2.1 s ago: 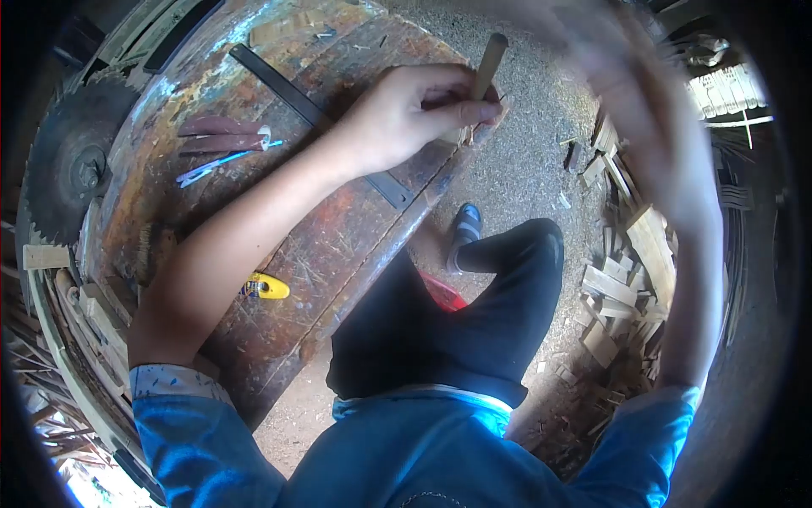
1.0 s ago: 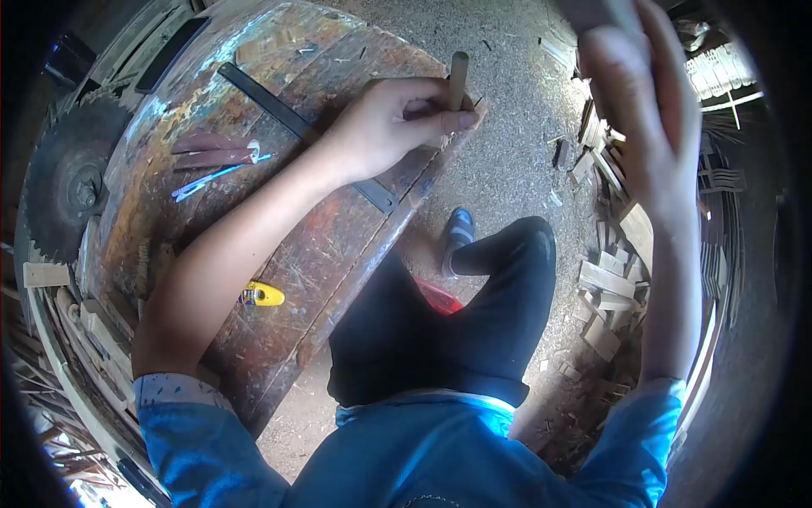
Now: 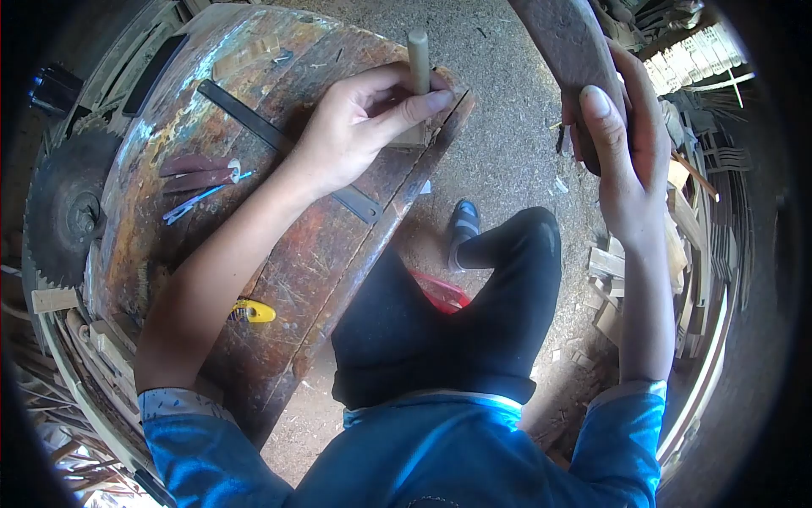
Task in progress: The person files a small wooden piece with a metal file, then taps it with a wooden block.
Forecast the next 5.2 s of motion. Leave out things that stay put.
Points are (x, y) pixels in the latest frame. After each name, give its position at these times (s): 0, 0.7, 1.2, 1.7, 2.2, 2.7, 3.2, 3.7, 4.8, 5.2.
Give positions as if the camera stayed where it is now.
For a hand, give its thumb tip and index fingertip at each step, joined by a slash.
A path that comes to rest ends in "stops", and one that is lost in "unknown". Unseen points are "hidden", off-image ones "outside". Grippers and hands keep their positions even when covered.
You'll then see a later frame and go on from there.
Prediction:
wooden-handled chisel: (420, 75) (421, 76) (420, 71) (427, 73) (428, 77) (428, 76) (403, 58) (419, 72) (445, 82) (447, 85)
dark wooden mallet block: (577, 61) (563, 59) (678, 49) (471, 21) (475, 32) (590, 6) (600, 46) (590, 59) (682, 59) (505, 61)
left hand: (435, 108)/(442, 93) (437, 110)/(444, 95) (438, 107)/(442, 94) (439, 111)/(444, 93) (438, 114)/(441, 101) (442, 112)/(443, 101) (426, 84)/(436, 83) (437, 105)/(442, 90) (450, 124)/(456, 112) (446, 125)/(448, 116)
right hand: (590, 98)/(587, 46) (574, 98)/(579, 44) unknown

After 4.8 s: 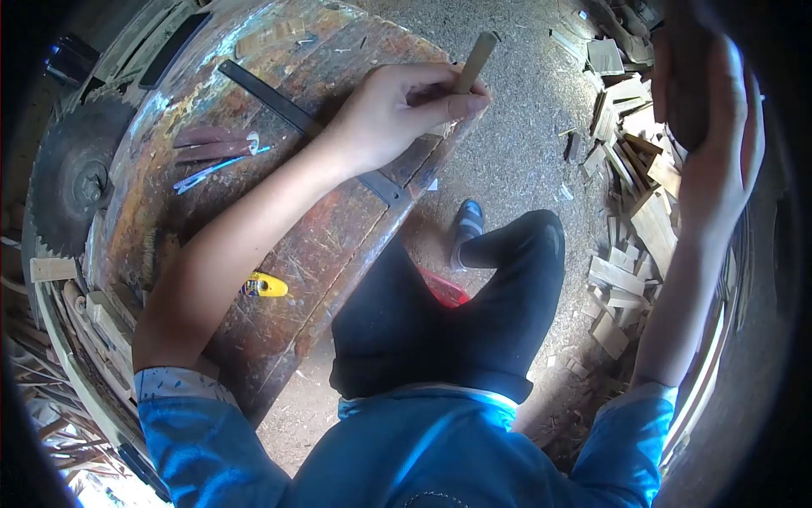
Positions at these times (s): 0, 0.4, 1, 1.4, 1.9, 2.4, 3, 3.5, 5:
wooden-handled chisel: (468, 74) (469, 78) (451, 59) (461, 70) (472, 76) (465, 85) (459, 66) (473, 74) (464, 70)
dark wooden mallet block: (690, 66) (529, 57) (600, 56) (587, 60) (541, 35) (528, 62) (628, 79) (675, 50) (632, 76)
left hand: (471, 114)/(476, 104) (467, 115)/(468, 107) (463, 95)/(470, 87) (473, 107)/(475, 95) (471, 116)/(472, 102) (469, 118)/(473, 104) (468, 99)/(476, 93) (475, 116)/(479, 105) (472, 109)/(484, 97)
right hand: (667, 64)/(650, 20) (581, 91)/(584, 51) (616, 108)/(623, 61) (603, 108)/(614, 58) (578, 72)/(574, 20) (546, 111)/(554, 47) (634, 118)/(635, 66) (679, 90)/(695, 45) (650, 106)/(635, 53)

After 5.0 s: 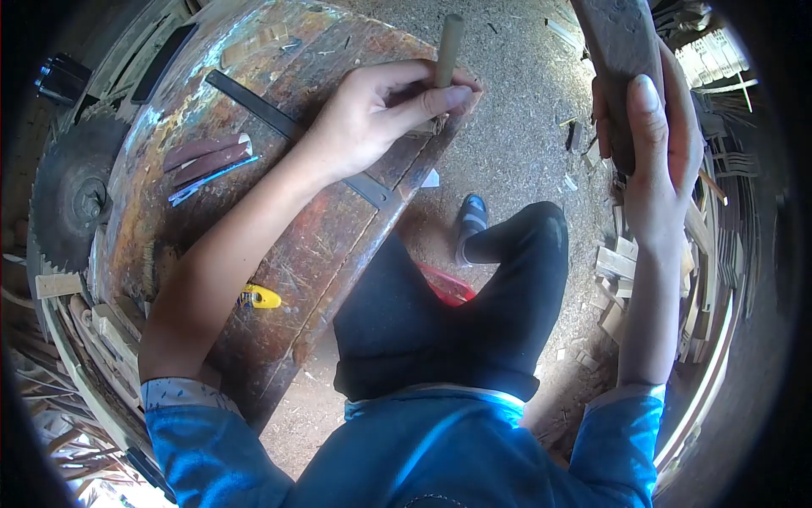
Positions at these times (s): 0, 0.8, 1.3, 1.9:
dark wooden mallet block: (624, 57) (654, 38) (529, 28) (606, 75)
left hand: (456, 104)/(470, 89) (456, 110)/(467, 94) (457, 119)/(460, 107) (453, 92)/(459, 82)
right hand: (645, 88)/(626, 32) (684, 57)/(668, 11) (600, 80)/(579, 34) (623, 116)/(619, 73)

